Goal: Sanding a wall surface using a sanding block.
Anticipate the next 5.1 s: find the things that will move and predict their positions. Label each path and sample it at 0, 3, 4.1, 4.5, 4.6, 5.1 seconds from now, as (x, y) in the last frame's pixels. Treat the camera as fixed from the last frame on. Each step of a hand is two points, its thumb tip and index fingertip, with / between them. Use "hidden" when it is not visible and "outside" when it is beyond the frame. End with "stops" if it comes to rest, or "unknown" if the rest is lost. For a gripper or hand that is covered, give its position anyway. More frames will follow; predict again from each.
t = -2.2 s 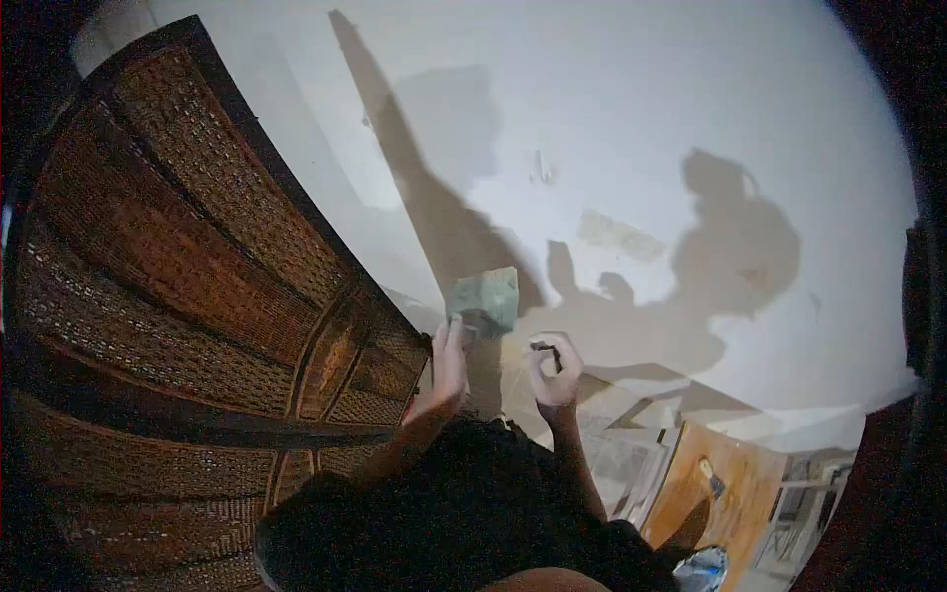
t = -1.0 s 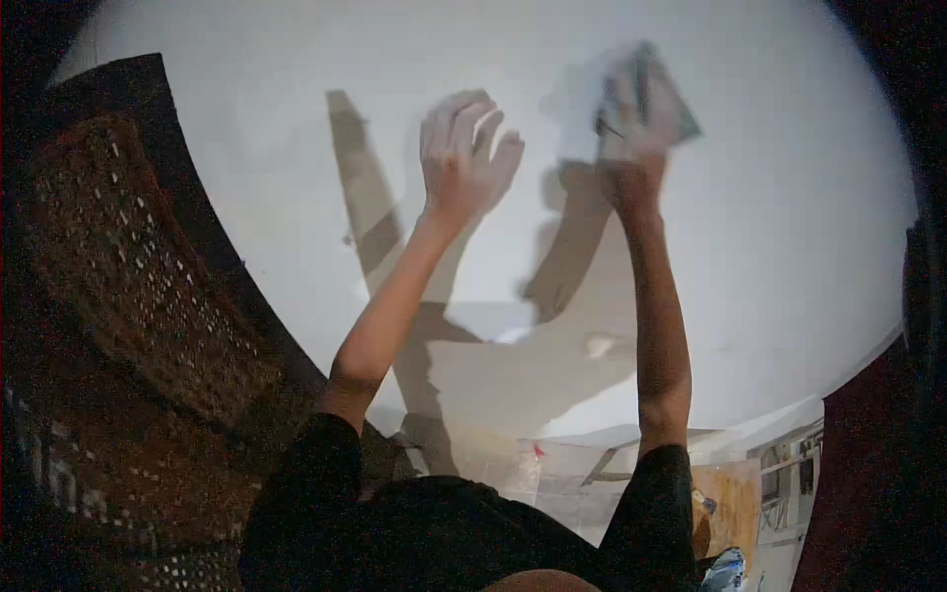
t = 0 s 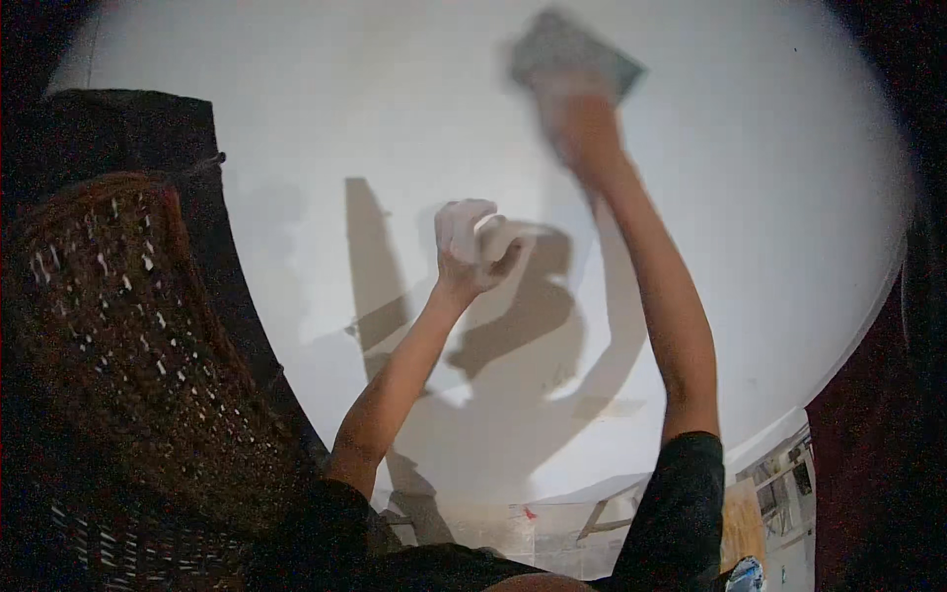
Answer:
grey-green sandpaper sheet: (574, 62) (429, 232) (466, 152) (506, 536) (503, 575) (608, 514)
left hand: (514, 236)/(499, 222) (288, 325)/(297, 245) (396, 412)/(407, 406) (461, 485)/(462, 484) (471, 519)/(470, 519) (613, 545)/(612, 522)
right hand: (556, 118)/(537, 89) (437, 247)/(425, 225) (463, 213)/(463, 201) (492, 533)/(483, 524) (523, 558)/(516, 552) (636, 513)/(614, 509)

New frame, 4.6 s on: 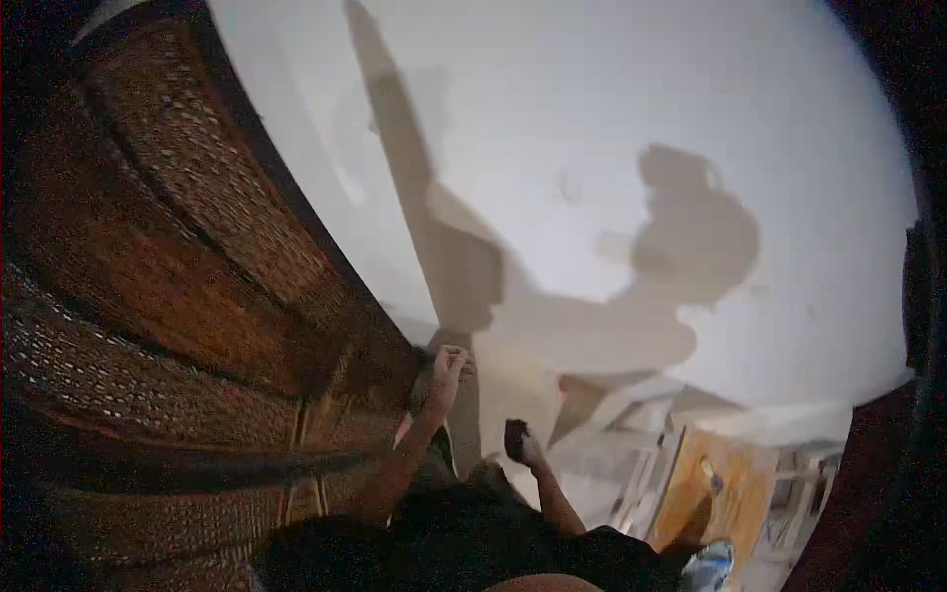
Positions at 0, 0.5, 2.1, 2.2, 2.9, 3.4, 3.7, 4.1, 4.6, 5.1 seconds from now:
grey-green sandpaper sheet: (516, 440) (631, 401) (511, 169) (431, 137) (652, 160) (652, 182) (544, 154) (592, 202) (617, 226) (453, 139)
left hand: (492, 347)/(493, 348) (620, 444)/(630, 411) (514, 180)/(512, 179) (480, 147)/(462, 145) (671, 183)/(664, 143) (671, 190)/(653, 165) (576, 168)/(557, 159) (612, 219)/(591, 194) (613, 240)/(612, 207) (467, 144)/(460, 138)
right hand: (543, 428)/(540, 420) (661, 419)/(641, 400) (555, 200)/(526, 189) (585, 206)/(555, 196) (713, 267)/(692, 249) (744, 299)/(725, 282) (761, 307)/(738, 290) (692, 282)/(671, 276) (679, 256)/(662, 249) (651, 277)/(635, 272)

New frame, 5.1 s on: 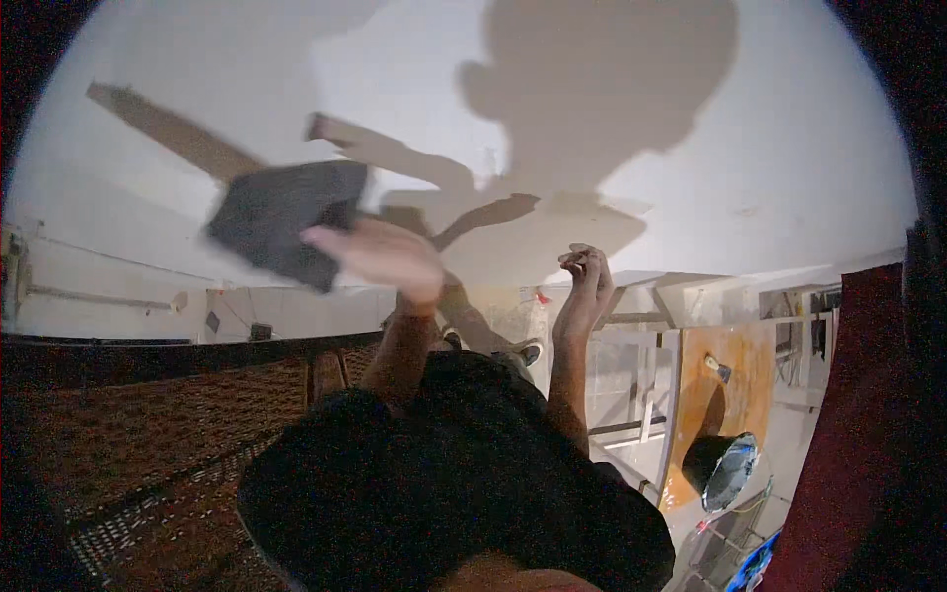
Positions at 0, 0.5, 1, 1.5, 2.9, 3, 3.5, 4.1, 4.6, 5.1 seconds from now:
grey-green sandpaper sheet: (289, 219) (477, 212) (476, 213) (455, 175) (447, 192) (451, 183) (517, 299) (568, 389) (586, 389) (592, 348)
left hand: (305, 229)/(298, 200) (498, 220)/(488, 194) (489, 223)/(478, 199) (486, 168)/(439, 159) (470, 190)/(428, 177) (472, 178)/(432, 168) (496, 297)/(504, 286) (524, 386)/(512, 361) (585, 397)/(579, 372) (594, 346)/(581, 330)
right hand: (594, 252)/(573, 248) (592, 247)/(570, 246) (612, 225)/(591, 225) (622, 224)/(602, 228) (630, 249)/(616, 253) (633, 257)/(619, 260) (601, 294)/(589, 285) (598, 399)/(605, 375) (595, 390)/(605, 367) (604, 356)/(601, 345)

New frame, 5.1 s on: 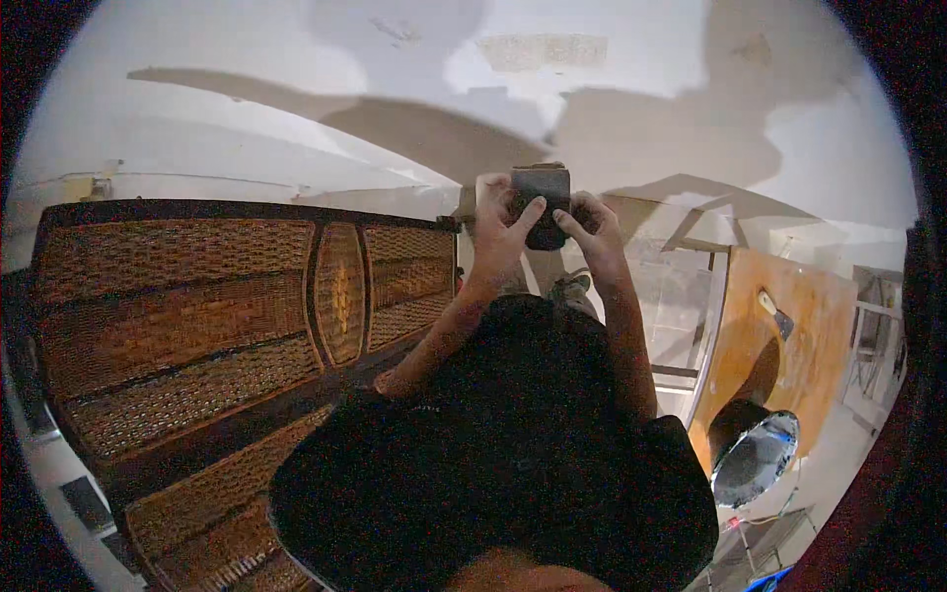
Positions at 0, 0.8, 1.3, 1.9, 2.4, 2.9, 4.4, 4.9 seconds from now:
grey-green sandpaper sheet: (540, 204) (581, 161) (658, 110) outside outside (540, 14) (781, 33) (794, 4)
left hand: (540, 201)/(526, 182) (577, 182)/(570, 155) (502, 108)/(504, 96) (374, 73)/(395, 77) (380, 72)/(400, 76) (416, 71)/(436, 78) (571, 126)/(582, 131) (535, 90)/(547, 97)
right hand: (554, 216)/(558, 206) (600, 179)/(596, 168) (657, 115)/(654, 111) outside outside (491, 40)/(517, 9) (716, 14)/(789, 30) outside

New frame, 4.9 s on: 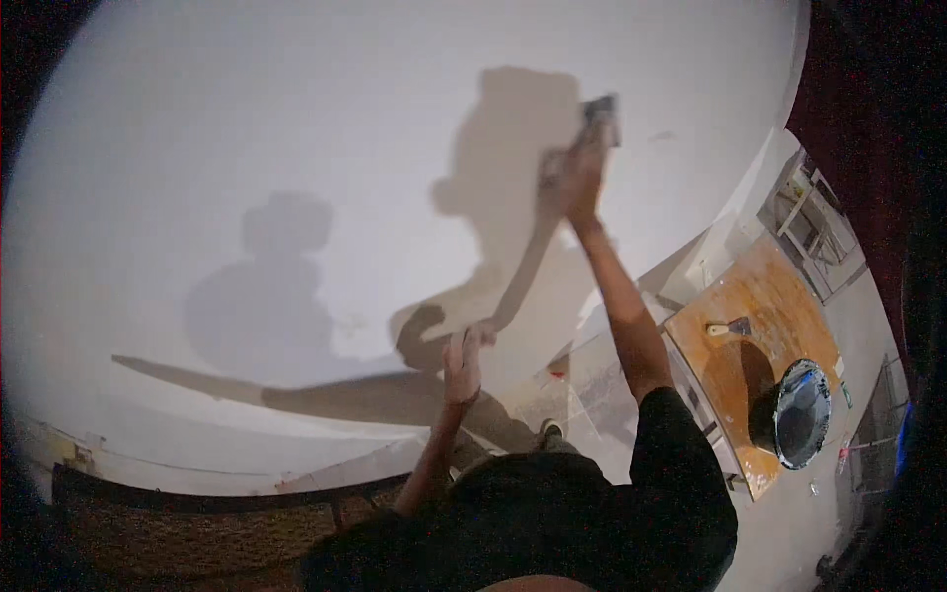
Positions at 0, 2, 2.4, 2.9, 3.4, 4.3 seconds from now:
grey-green sandpaper sheet: (599, 121) (191, 329) hidden (45, 242) (174, 351) outside
left hand: (475, 334)/(483, 334) (194, 372)/(211, 358) (193, 390)/(202, 378) (214, 412)/(217, 404) (212, 405)/(216, 395) (349, 326)/(360, 317)
right hand: (548, 152)/(584, 120) (226, 332)/(185, 332) (62, 224)/(37, 202) (83, 266)/(58, 250) (200, 351)/(173, 357) (266, 4)/outside

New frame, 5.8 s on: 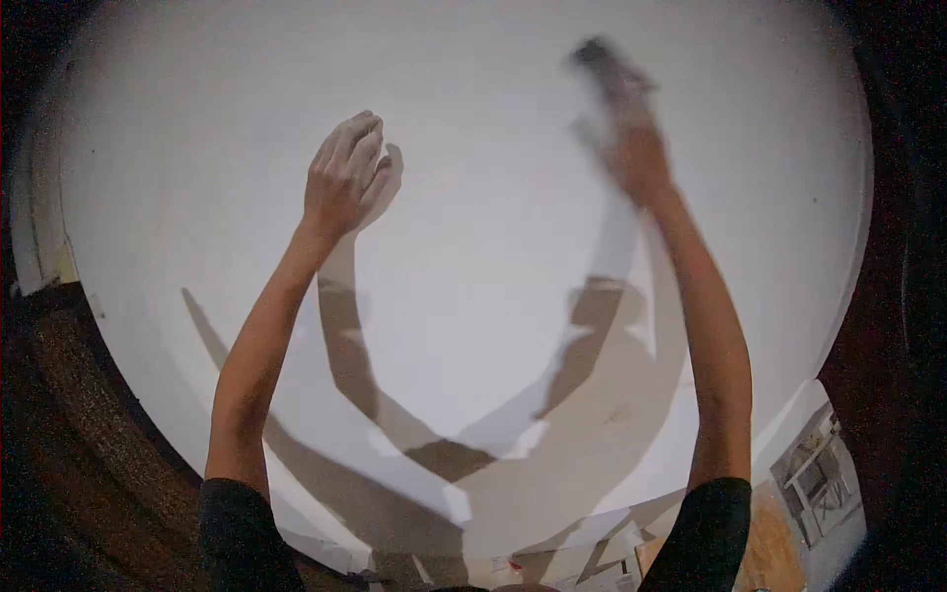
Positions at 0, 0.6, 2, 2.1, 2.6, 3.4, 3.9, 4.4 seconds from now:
grey-green sandpaper sheet: (610, 70) (418, 19) (516, 519) (514, 529) (463, 504) (471, 429) (378, 371) (495, 369)
left hand: (387, 156)/(380, 131) (250, 183)/(240, 175) (521, 526)/(519, 509) (519, 533)/(512, 513) (438, 512)/(432, 501) (360, 440)/(360, 424) (328, 425)/(346, 412) (391, 433)/(406, 421)
right hand: (591, 133)/(600, 89) (418, 89)/(420, 52) (536, 528)/(532, 519) (538, 531)/(533, 523) (495, 522)/(511, 505) (446, 432)/(461, 420) (363, 393)/(362, 358) (487, 392)/(489, 359)

